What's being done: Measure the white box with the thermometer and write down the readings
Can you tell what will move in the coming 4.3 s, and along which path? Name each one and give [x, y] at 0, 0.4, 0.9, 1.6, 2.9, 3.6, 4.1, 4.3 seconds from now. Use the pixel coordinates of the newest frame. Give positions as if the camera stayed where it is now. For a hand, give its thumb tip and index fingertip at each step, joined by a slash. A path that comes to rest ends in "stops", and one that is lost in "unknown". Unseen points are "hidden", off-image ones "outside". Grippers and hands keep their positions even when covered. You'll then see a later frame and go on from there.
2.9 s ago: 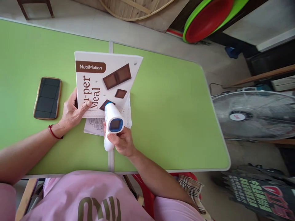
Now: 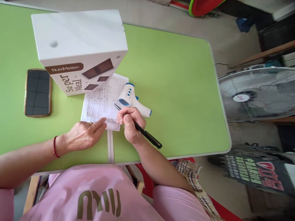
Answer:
black pen: [139, 127] [130, 122] [130, 127] [128, 127] [131, 126] stops
right hand: [123, 116]/[117, 112] [111, 114]/[111, 115] [110, 117]/[111, 120] [108, 117]/[110, 121] [110, 116]/[113, 120] stops

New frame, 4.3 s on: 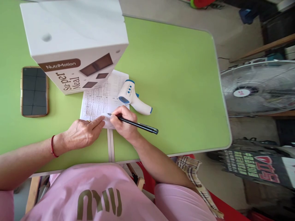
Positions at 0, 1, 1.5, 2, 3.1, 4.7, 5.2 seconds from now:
white NutriMotion box: [76, 47] [76, 47] [72, 47] [69, 46] hidden [91, 57] [84, 55]
white and blue infrared thermometer: [134, 98] [134, 98] [134, 98] [128, 93] [111, 119] [136, 97] [129, 95]
black pen: [133, 123] [133, 124] [105, 116] [103, 118] stops
left hand: [95, 127]/[102, 123] [94, 120]/[95, 115] unknown
right hand: [112, 115]/[114, 119] [116, 110]/[114, 109] [115, 110]/[104, 104] [125, 103]/[131, 92] [103, 135]/[106, 131] [124, 111]/[125, 105] [132, 103]/[130, 91]

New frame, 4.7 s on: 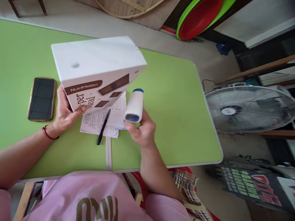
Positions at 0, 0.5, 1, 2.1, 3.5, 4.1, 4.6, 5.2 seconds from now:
white NutriMotion box: [97, 74] [92, 72] [87, 71] stops
white and blue infrared thermometer: [135, 109] [129, 107] stops
black pen: [104, 127] [104, 127] [100, 133] [135, 131] [128, 129] [128, 129] [130, 128] [131, 128]
right hand: [124, 121]/[125, 115] [130, 114]/[129, 104] [111, 123]/[105, 124] [115, 123]/[113, 121] [108, 122]/[109, 125] [108, 122]/[109, 125] [110, 122]/[110, 124] [111, 122]/[111, 124]

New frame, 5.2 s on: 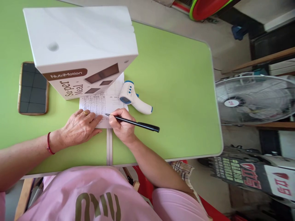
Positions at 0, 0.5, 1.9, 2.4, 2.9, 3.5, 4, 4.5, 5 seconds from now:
white NutriMotion box: [83, 53] [83, 53] [83, 53] [77, 54] [86, 66] [96, 79] [97, 79] [97, 79] [82, 49]
white and blue infrared thermometer: [134, 98] [134, 98] [134, 98] [128, 96] [153, 112] [107, 125] [108, 124] [110, 124] [133, 96]
black pen: [133, 122] [132, 122] [122, 122] [87, 135] stops
left hand: [102, 128]/[100, 117] [101, 128]/[100, 117] [90, 103]/[81, 79] [77, 89]/[61, 75] unknown
right hand: [111, 116]/[111, 118] [111, 116]/[112, 118] [117, 111]/[109, 107] [126, 107]/[131, 93] [132, 122]/[133, 114] [100, 139]/[101, 134] [101, 138]/[102, 133] [102, 139]/[102, 134] [130, 104]/[136, 92]

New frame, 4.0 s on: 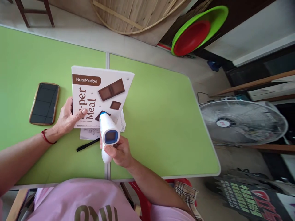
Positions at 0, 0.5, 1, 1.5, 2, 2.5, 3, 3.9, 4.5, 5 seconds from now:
white NutriMotion box: [100, 96] [100, 97] [91, 76] [95, 76] stops
white and blue infrared thermometer: [109, 133] [110, 133] [130, 112] [132, 116] stops
black pen: [89, 144] [89, 144] [89, 144] [89, 144] [158, 136] [129, 137] stops
left hand: [87, 110]/[81, 102] [88, 111]/[82, 99] [85, 104]/[77, 90] [86, 113]/[59, 81] [95, 127]/[99, 126] [90, 131]/[99, 130] stops
right hand: [102, 148]/[102, 144] [102, 149]/[102, 144] [128, 119]/[133, 109] [115, 129]/[110, 125] [124, 132]/[126, 131] [109, 130]/[110, 132] [108, 130]/[108, 133] [108, 130]/[109, 134] stops

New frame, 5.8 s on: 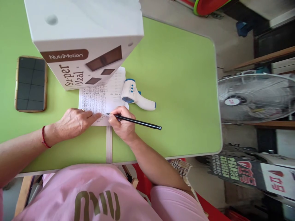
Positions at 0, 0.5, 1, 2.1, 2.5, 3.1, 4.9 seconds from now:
white NutriMotion box: [86, 40] [86, 40] [86, 40] [81, 45] [80, 47] [95, 69] [85, 41]
white and blue infrared thermometer: [136, 96] [136, 96] [136, 96] [136, 96] [134, 91] [112, 117] [128, 102]
black pen: [134, 121] [132, 122] [132, 122] [99, 128] stops
right hand: [111, 114]/[112, 118] [110, 114]/[111, 118] [110, 114]/[110, 118] [124, 105]/[114, 97] [128, 102]/[135, 89] [101, 129]/[103, 123] [118, 117]/[120, 103]

